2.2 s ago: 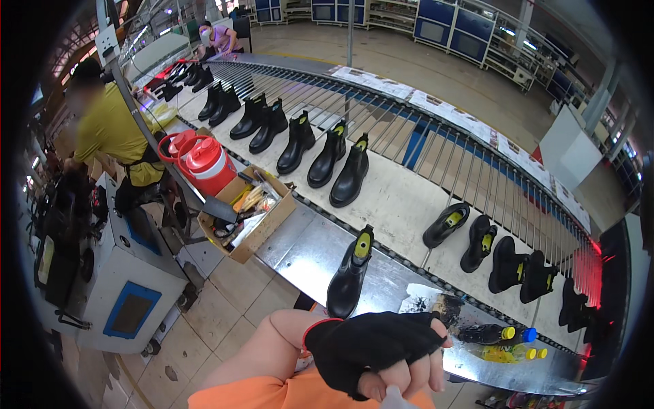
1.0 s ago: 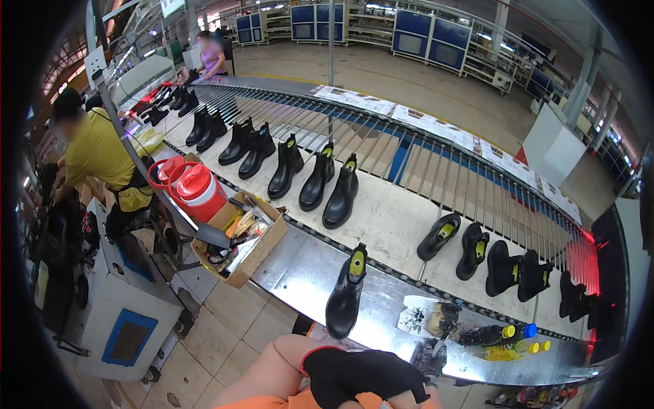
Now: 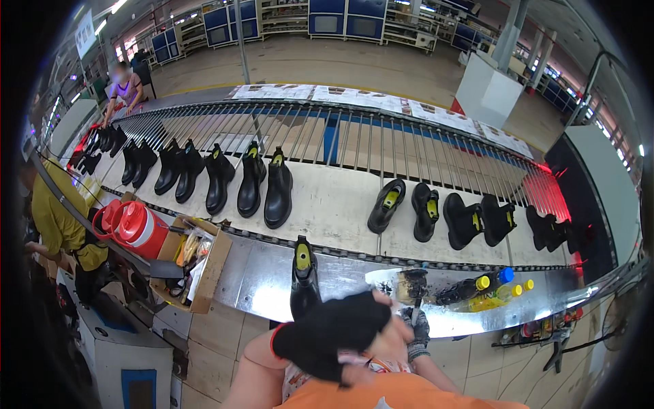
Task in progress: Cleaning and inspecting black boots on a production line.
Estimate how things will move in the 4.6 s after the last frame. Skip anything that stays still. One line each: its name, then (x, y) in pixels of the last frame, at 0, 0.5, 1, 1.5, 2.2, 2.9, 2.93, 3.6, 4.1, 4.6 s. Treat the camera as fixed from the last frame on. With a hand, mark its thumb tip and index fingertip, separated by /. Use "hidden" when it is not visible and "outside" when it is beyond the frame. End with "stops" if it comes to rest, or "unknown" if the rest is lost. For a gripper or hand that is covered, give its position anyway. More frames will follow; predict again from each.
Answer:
white face mask: hidden hidden hidden hidden hidden hidden hidden (546, 208) (362, 350) (375, 351)
left hand: (370, 374)/(395, 353) (340, 253)/(334, 238) (342, 248)/(337, 235) (331, 253)/(334, 249) unknown
right hand: (404, 315)/(407, 314) (405, 315)/(408, 316) (406, 313)/(408, 314) (406, 316)/(408, 317) (405, 313)/(407, 315) (405, 315)/(407, 312) (405, 314)/(407, 311) (382, 313)/(381, 310) (414, 324)/(410, 323) (397, 325)/(389, 324)

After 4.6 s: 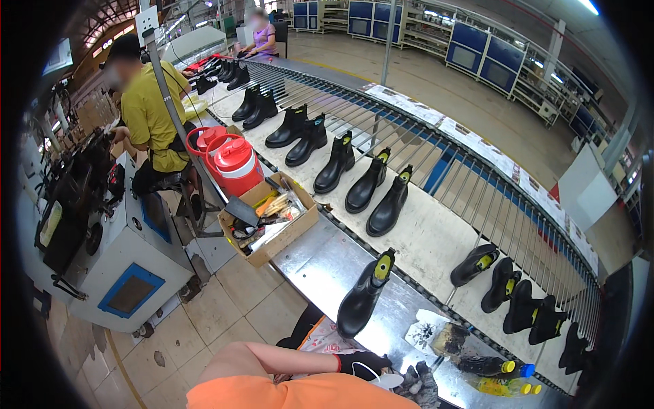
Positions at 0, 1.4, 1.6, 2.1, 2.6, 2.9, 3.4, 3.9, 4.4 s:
black ankle boot with yellow insole: (365, 294) (365, 294) (365, 294) (365, 294) (365, 294) (365, 294) (360, 292) (360, 280) (367, 289)
brush pen with translucent barrel: (436, 365) hidden (439, 359) (438, 360) (440, 359) (441, 359) (444, 360) (448, 356) (441, 359)
left hand: (386, 369)/(386, 373) (355, 382)/(368, 377) (368, 378)/(367, 374) (371, 372)/(375, 367) (355, 373)/(361, 366) (351, 301)/(360, 307) (385, 236)/(389, 261) (341, 229)/(349, 263) (358, 250)/(363, 278)
right hand: (422, 368)/(415, 363) (430, 359)/(425, 353) (430, 363)/(424, 358) (422, 361)/(420, 363) (427, 356)/(424, 358) (431, 354)/(441, 350) (428, 367)/(446, 357) (437, 359)/(451, 351) (436, 367)/(447, 360)

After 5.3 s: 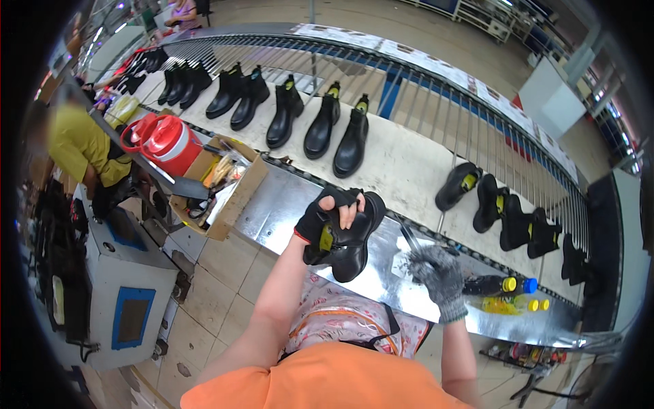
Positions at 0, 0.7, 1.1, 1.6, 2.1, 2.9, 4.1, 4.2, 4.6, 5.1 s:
black ankle boot with yellow insole: (345, 235) (347, 234) (348, 232) (342, 230) (324, 222) (320, 219) (337, 222) (337, 223) (335, 234) (355, 249)
brush pen with translucent barrel: (412, 241) (388, 225) (386, 222) (381, 220) (357, 227) (368, 256) (390, 256) (390, 255) (391, 254) (385, 263)
left hand: (328, 198)/(342, 228) (324, 198)/(338, 227) (326, 196)/(339, 226) (316, 188)/(331, 220) (284, 173)/(305, 205) (272, 167)/(295, 191) (307, 175)/(301, 172) (308, 179)/(300, 176) (320, 216)/(293, 205) (337, 273)/(330, 247)
right hand: (414, 268)/(415, 259) (384, 263)/(388, 238) (382, 257)/(385, 239) (376, 251)/(382, 237) (356, 250)/(358, 243) (371, 270)/(378, 270) (399, 258)/(392, 264) (401, 257)/(392, 263) (404, 257)/(394, 262) (397, 267)/(387, 274)

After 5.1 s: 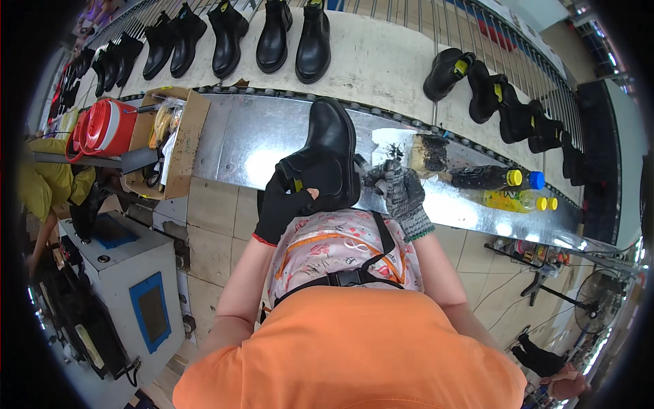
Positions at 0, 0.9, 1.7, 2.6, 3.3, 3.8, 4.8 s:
black ankle boot with yellow insole: (323, 158) (333, 146) (378, 41) (388, 51) stops
brush pen with translucent barrel: (366, 167) (391, 195) (420, 187) (427, 186) (408, 172) (403, 199) (390, 244)
left hand: (313, 191)/(297, 162) (318, 162)/(319, 151) (383, 36)/(367, 25) (421, 246)/(427, 248) (390, 177)/(397, 165) (388, 215)/(387, 188) (359, 263)/(373, 222)
right hand: (381, 169)/(371, 178) (406, 216)/(396, 215) (400, 187)/(424, 181) (414, 179)/(428, 177) (419, 182)/(420, 183) (426, 218)/(432, 193) (424, 268)/(437, 238)

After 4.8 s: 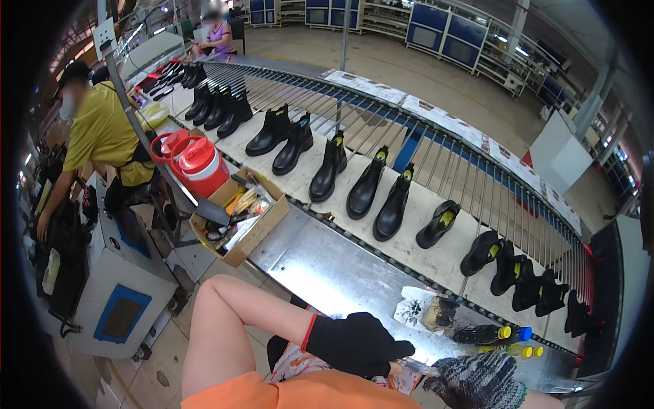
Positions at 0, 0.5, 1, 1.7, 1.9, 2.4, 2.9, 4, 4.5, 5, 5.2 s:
brush pen with translucent barrel: (414, 365) (388, 299) (370, 229) (381, 296) (381, 302) (392, 317) (368, 320) (396, 324) (381, 310) (366, 303) (374, 309)
plastic bottle of dark liquid: (478, 334) (478, 334) (478, 334) (478, 334) (478, 334) (478, 334) (481, 339) (410, 351) (398, 322) (392, 325) (391, 317)
yellow bottle cap: (504, 332) (504, 332) (504, 332) (504, 332) (504, 332) (504, 332) (501, 337) (428, 331) (411, 306) (406, 308) (401, 302)
left hand: (388, 374)/(404, 351) (384, 309)/(391, 282) (371, 241)/(362, 220) (389, 304)/(379, 302) (385, 311)/(382, 305) (395, 325)/(391, 320) (376, 327)/(367, 327) (411, 333)/(438, 325) (400, 307)/(408, 297) (391, 307)/(401, 303) (390, 301)/(400, 294)
right hand: (433, 382)/(447, 365) (482, 356)/(493, 345) (420, 318)/(424, 309) (413, 313)/(420, 303) (397, 299)/(396, 293) (430, 325)/(431, 318) (466, 335)/(489, 343) (397, 359)/(403, 325) (370, 331)/(392, 300) (369, 339)/(384, 303) (365, 329)/(385, 297)

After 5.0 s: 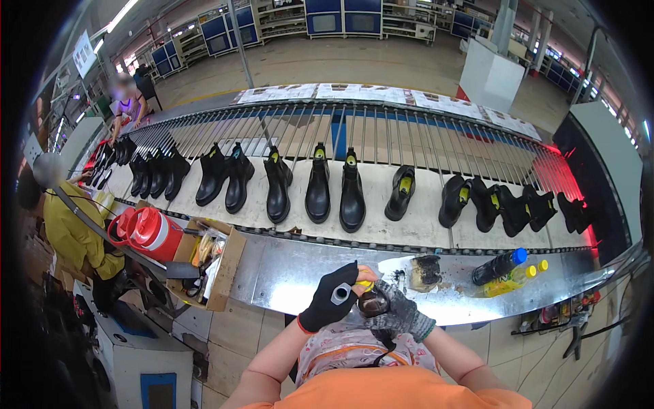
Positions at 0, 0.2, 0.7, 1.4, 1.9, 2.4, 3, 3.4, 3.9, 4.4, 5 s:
brush pen with translucent barrel: (340, 293) (351, 296) (337, 295) (352, 280) (331, 267) (337, 276) (360, 286) (355, 285) (356, 284) (346, 274) (347, 284)
plastic bottle of dark liquid: (374, 304) (370, 296) (368, 307) (365, 289) (363, 289) (376, 284) (383, 273) stops
yellow bottle cap: (365, 284) (359, 280) (357, 289) (342, 273) (337, 271) (334, 283) (354, 295) (346, 296) (348, 296) (336, 280) (340, 292)
left hand: (366, 288)/(373, 280) (362, 283)/(368, 272) (358, 294)/(367, 280) (354, 274)/(355, 258) (350, 272)/(356, 260) (348, 282)/(353, 271) (368, 294)/(373, 282) (364, 295)/(368, 282) (366, 294)/(369, 278) (355, 282)/(359, 267) (357, 291)/(359, 274)
right hand: (366, 325)/(365, 286) (358, 317)/(362, 280) (362, 327)/(360, 292) (349, 303)/(358, 271) (354, 309)/(360, 273) (365, 306)/(374, 265) (377, 295)/(382, 255) (376, 295)/(380, 255) (375, 296)/(379, 257) (375, 292)/(378, 251) (373, 296)/(380, 256)

